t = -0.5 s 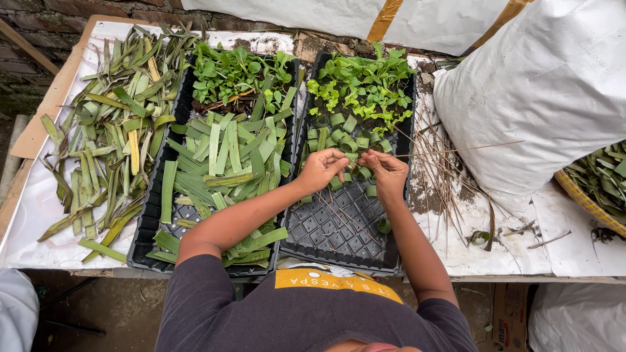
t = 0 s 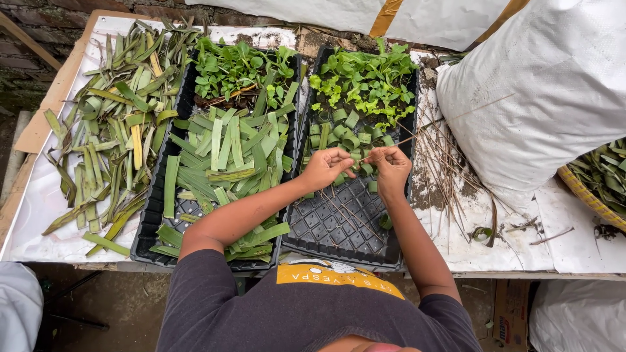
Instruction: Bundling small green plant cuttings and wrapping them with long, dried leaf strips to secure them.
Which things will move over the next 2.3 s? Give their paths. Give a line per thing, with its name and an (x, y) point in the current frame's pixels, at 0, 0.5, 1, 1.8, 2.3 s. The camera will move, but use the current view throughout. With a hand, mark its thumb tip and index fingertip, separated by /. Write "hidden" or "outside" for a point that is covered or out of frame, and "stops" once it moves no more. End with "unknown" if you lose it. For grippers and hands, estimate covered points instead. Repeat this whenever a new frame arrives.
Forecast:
long thin dried stick: (436, 122) (423, 156) (413, 133) hidden hidden
left hand: (352, 161)/(353, 158) (348, 155)/(349, 152) (349, 157)/(351, 153) (347, 154)/(350, 146) (346, 149)/(343, 145)
right hand: (374, 147)/(376, 152) (371, 150)/(373, 147) (393, 146)/(371, 157) (357, 153)/(360, 150) (362, 152)/(363, 148)

